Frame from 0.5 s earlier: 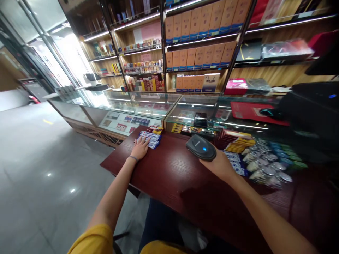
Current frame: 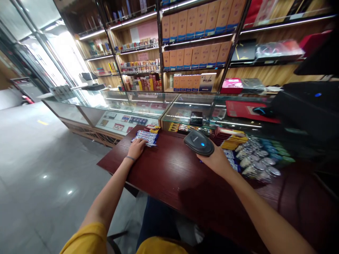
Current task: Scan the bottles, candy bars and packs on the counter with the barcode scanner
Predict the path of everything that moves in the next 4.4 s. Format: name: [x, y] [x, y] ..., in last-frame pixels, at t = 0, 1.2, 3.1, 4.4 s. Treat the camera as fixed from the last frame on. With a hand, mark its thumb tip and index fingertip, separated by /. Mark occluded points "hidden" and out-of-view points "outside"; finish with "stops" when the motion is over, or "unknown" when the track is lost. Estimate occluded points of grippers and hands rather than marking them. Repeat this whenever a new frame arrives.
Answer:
gray handheld barcode scanner: [199, 144] [219, 136] hidden [211, 136]
blue and white candy bar: [144, 143] [185, 140] hidden hidden
blue and white candy bar: hidden [143, 143] [143, 143] [161, 135]
left hand: [144, 144]/[148, 142] [185, 139]/[186, 139] [165, 142]/[168, 137] [160, 132]/[162, 133]
right hand: [197, 153]/[198, 141] [219, 147]/[221, 132] unknown

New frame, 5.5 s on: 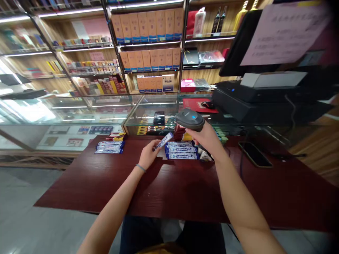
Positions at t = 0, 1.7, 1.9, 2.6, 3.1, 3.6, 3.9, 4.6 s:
gray handheld barcode scanner: [190, 121] [191, 120] [182, 127] [157, 147] [161, 142] [165, 141] [166, 143] [184, 126]
blue and white candy bar: [108, 152] [108, 152] [108, 152] [108, 152] [107, 148] [143, 145] [143, 146] [143, 142]
left hand: [161, 148]/[161, 142] [155, 147]/[158, 141] [134, 148]/[137, 143] [111, 152]/[115, 146] [111, 147]/[112, 142] [144, 142]/[143, 141] [145, 145]/[144, 142] [144, 142]/[144, 139]

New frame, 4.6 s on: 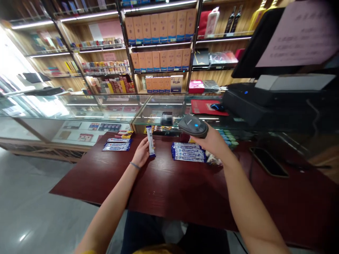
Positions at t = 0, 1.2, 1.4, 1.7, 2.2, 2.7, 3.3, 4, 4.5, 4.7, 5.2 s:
gray handheld barcode scanner: [193, 127] [218, 118] [216, 118] [194, 125] [166, 145] [168, 144] [174, 136] [176, 137] [216, 116] [232, 113] [231, 114]
blue and white candy bar: [150, 141] [191, 146] [188, 145] [188, 145] hidden hidden hidden hidden hidden hidden hidden
blue and white candy bar: [115, 149] [115, 149] [115, 149] [115, 149] [115, 149] [118, 149] [144, 139] [149, 139] [184, 141] [195, 146] [197, 145]
left hand: [151, 141]/[151, 138] [188, 146]/[192, 144] [182, 144]/[186, 142] [156, 142]/[158, 139] [118, 150]/[122, 145] [118, 151]/[120, 149] [144, 137]/[146, 139] [149, 139]/[152, 138] [175, 146]/[177, 143] [185, 150]/[187, 148] [187, 151]/[190, 150]
right hand: [191, 137]/[192, 124] [212, 127]/[213, 117] [210, 128]/[209, 118] [190, 136]/[189, 127] [165, 154]/[164, 143] [167, 153]/[165, 141] [173, 146]/[173, 134] [176, 146]/[177, 134] [207, 126]/[212, 128] [219, 123]/[224, 126] [218, 122]/[224, 127]

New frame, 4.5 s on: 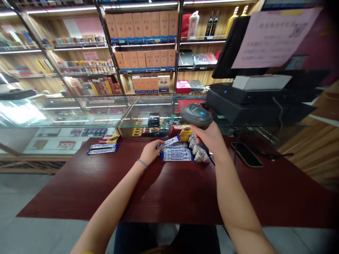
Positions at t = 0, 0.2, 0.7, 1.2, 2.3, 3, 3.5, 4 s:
gray handheld barcode scanner: [197, 116] [210, 113] [210, 113] [183, 123] [153, 146] [156, 146] [164, 135] [191, 119]
blue and white candy bar: [169, 142] [181, 146] [182, 145] [173, 145] hidden hidden hidden hidden
blue and white candy bar: [102, 151] [102, 151] [102, 151] [102, 151] [107, 154] [130, 144] [133, 142] [176, 150]
left hand: [163, 147]/[165, 144] [172, 150]/[175, 149] [175, 151]/[178, 150] [135, 146]/[138, 142] [105, 155]/[108, 154] [126, 142]/[132, 142] [132, 144]/[135, 141] [171, 152]/[173, 151]
right hand: [189, 126]/[194, 128] [199, 122]/[204, 125] [199, 122]/[204, 126] [175, 132]/[178, 126] [151, 156]/[154, 147] [158, 154]/[156, 143] [164, 144]/[164, 132] [186, 129]/[188, 122]

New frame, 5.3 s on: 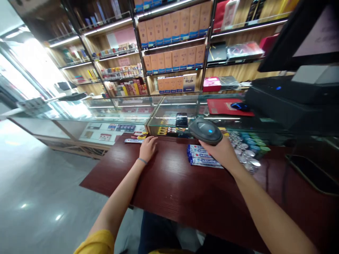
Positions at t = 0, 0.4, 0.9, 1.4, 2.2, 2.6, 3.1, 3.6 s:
gray handheld barcode scanner: [206, 132] [188, 144] [188, 145] [190, 142] [195, 143] [201, 138] [241, 124] [268, 123]
blue and white candy bar: [134, 141] [134, 141] [136, 146] [143, 148] [170, 145] [172, 144] [198, 144] [213, 149]
left hand: [156, 143]/[158, 138] [140, 145]/[139, 137] [137, 147]/[140, 143] [144, 149]/[146, 147] [169, 143]/[171, 142] [171, 144]/[172, 141] [193, 149]/[194, 146] [205, 151]/[210, 150]
right hand: [197, 142]/[198, 134] [185, 153]/[186, 144] [185, 154]/[186, 144] [187, 152]/[187, 143] [197, 153]/[195, 143] [201, 147]/[199, 132] [235, 135]/[235, 124] [259, 134]/[256, 125]

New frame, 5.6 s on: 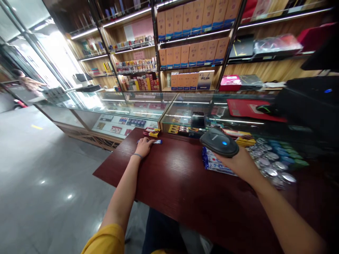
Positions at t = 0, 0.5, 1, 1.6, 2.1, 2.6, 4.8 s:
gray handheld barcode scanner: [219, 143] [241, 136] [241, 137] [241, 139] [300, 132] hidden hidden
blue and white candy bar: [151, 142] [171, 141] [190, 145] [191, 144] [231, 156] [230, 155] hidden
red and yellow snack pack: [152, 131] [152, 131] [152, 131] [152, 131] [152, 131] [152, 131] [167, 128]
left hand: [151, 144]/[156, 141] [168, 143]/[172, 140] [189, 142]/[190, 140] [192, 144]/[191, 139] [221, 161]/[227, 159] [226, 163]/[232, 161] [160, 128]/[161, 129]
right hand: [213, 152]/[213, 145] [229, 145]/[229, 139] unknown

